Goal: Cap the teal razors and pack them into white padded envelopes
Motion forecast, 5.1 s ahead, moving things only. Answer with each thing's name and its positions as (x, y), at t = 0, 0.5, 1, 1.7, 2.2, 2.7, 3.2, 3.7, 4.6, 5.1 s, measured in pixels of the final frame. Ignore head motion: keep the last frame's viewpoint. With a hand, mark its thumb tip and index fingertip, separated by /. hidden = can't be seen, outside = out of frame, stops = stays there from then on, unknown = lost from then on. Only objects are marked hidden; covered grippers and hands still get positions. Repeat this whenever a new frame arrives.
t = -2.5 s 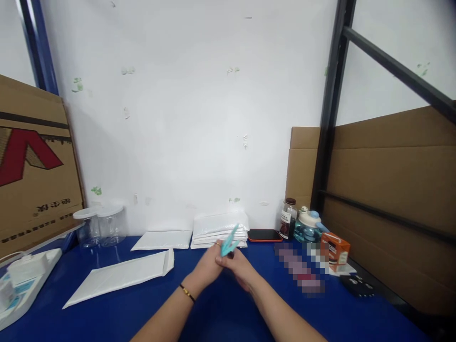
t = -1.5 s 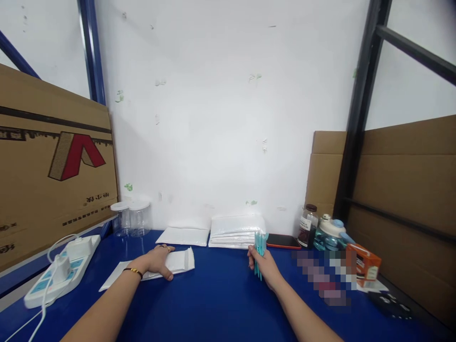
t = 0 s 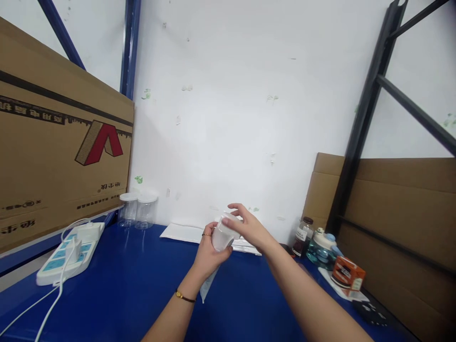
white padded envelope: (216, 255) (213, 277) (239, 259) (226, 215) (230, 227) (178, 225) (185, 237) (192, 234) (189, 227) (189, 227)
white padded envelope: (238, 226) (238, 226) (238, 226) (238, 226) (238, 226) (238, 226) (238, 226) (236, 214) (253, 262) (236, 263)
left hand: (231, 247)/(220, 224) (220, 250)/(223, 253) (213, 243)/(225, 259) (197, 235)/(201, 222) (179, 242)/(184, 233) unknown
right hand: (226, 224)/(227, 209) (236, 272)/(229, 241) (260, 255)/(261, 263) (249, 211)/(249, 217) (246, 205)/(250, 211) (205, 217)/(204, 216) (259, 225)/(264, 225) (254, 200)/(255, 202) (266, 252)/(266, 252) (264, 250)/(264, 248)

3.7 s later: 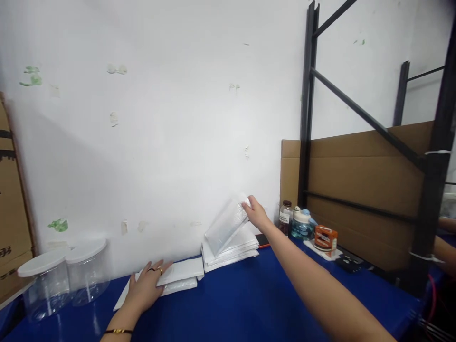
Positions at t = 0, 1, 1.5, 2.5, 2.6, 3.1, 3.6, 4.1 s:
white padded envelope: (227, 226) (258, 270) (243, 281) (242, 252) (241, 253) (210, 280) (195, 258) (168, 316)
right hand: (244, 204)/(245, 205) (269, 255)/(268, 254) (268, 254)/(265, 251) (263, 254)/(260, 256) (262, 253)/(260, 258) (269, 253)/(272, 266) (260, 262)/(261, 267) (265, 260)/(266, 273)

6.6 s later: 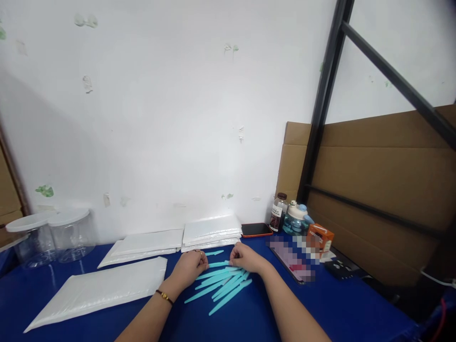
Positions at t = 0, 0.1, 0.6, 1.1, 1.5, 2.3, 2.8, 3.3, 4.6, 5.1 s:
teal razor: (217, 265) (216, 261) (210, 257) (213, 257) hidden hidden hidden hidden hidden hidden
teal razor: (212, 274) (212, 274) (212, 274) (215, 267) (204, 256) hidden hidden hidden hidden hidden
teal razor: (205, 292) (205, 292) (205, 292) (205, 292) (205, 292) (205, 292) (205, 292) (212, 283) hidden hidden
teal razor: hidden hidden hidden hidden hidden (232, 289) (232, 289) (232, 289) (232, 289) (226, 276)
left hand: (206, 265)/(205, 266) (203, 262)/(202, 264) (199, 258)/(198, 261) (209, 267)/(207, 268) (203, 259)/(201, 255) (208, 266)/(205, 262) (204, 261)/(202, 266) (208, 289)/(206, 284) (198, 259)/(199, 263) (217, 274)/(217, 271)
right hand: (231, 262)/(233, 262) (234, 258)/(235, 259) (233, 251)/(233, 255) (226, 266)/(228, 264) (235, 261)/(236, 256) (233, 268)/(233, 263) (233, 261)/(234, 261) (225, 282)/(226, 275) (236, 256)/(235, 255) (248, 286)/(245, 279)

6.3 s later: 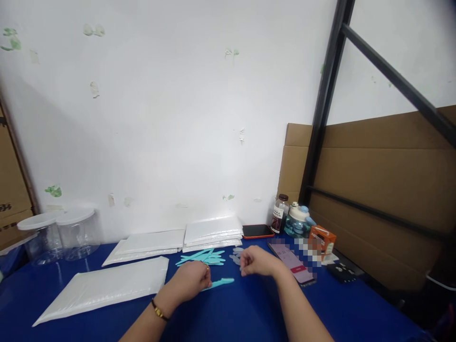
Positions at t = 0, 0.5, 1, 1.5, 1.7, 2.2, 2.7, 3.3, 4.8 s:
teal razor: (213, 285) (216, 279) (203, 261) (198, 263) (198, 262) (212, 286) (211, 310) stops
clear razor cap: hidden hidden hidden hidden hidden hidden (247, 258) (232, 274) (232, 299)
clear razor cap: hidden hidden (228, 257) (210, 258) (210, 256) (221, 288) (223, 318) stops
left hand: (210, 283)/(209, 287) (210, 277)/(208, 283) (200, 260)/(195, 270) (200, 264)/(200, 271) (199, 264)/(199, 270) (211, 286)/(212, 290) (197, 271)/(199, 269) (197, 284)/(198, 285) (189, 288)/(191, 286)
right hand: (243, 275)/(243, 272) (242, 258)/(241, 259) (234, 262)/(233, 261) (223, 255)/(222, 254) (224, 254)/(223, 253) (232, 261)/(229, 262) (250, 264)/(246, 264) (240, 275)/(235, 277) (233, 291)/(233, 286)

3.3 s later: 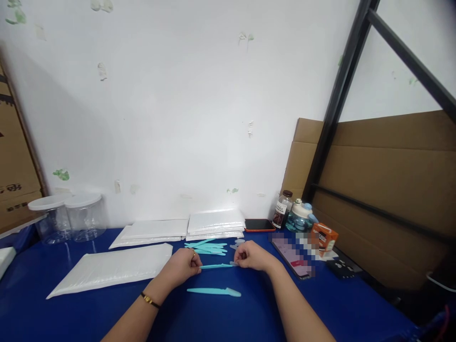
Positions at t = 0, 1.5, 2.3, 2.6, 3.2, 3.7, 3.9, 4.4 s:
clear razor cap: (233, 263) (233, 286) (229, 270) (232, 285) (230, 270) stops
right hand: (241, 265)/(236, 266) (235, 279)/(234, 274) (237, 274)/(231, 272) (235, 280)/(232, 272) (239, 274)/(234, 274) (236, 269)/(232, 272) stops

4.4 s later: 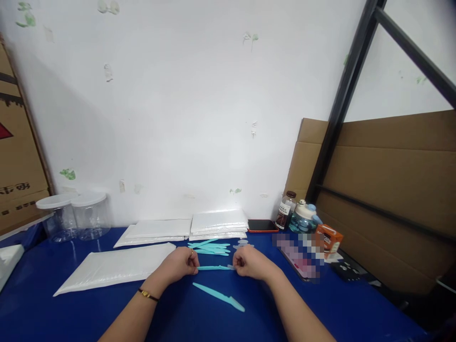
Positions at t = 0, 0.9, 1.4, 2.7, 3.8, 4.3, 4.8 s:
teal razor: hidden hidden hidden (216, 249) (217, 262) stops
left hand: (196, 272)/(196, 271) (196, 272)/(196, 270) (204, 274)/(203, 272) (208, 250)/(208, 255) (199, 244)/(200, 248) (207, 244)/(203, 257) (215, 254)/(199, 264)
right hand: (243, 270)/(237, 273) (244, 272)/(237, 274) (242, 271)/(237, 273) (230, 253)/(227, 256) (241, 245)/(240, 246) (240, 237)/(237, 240) (240, 237)/(236, 238)

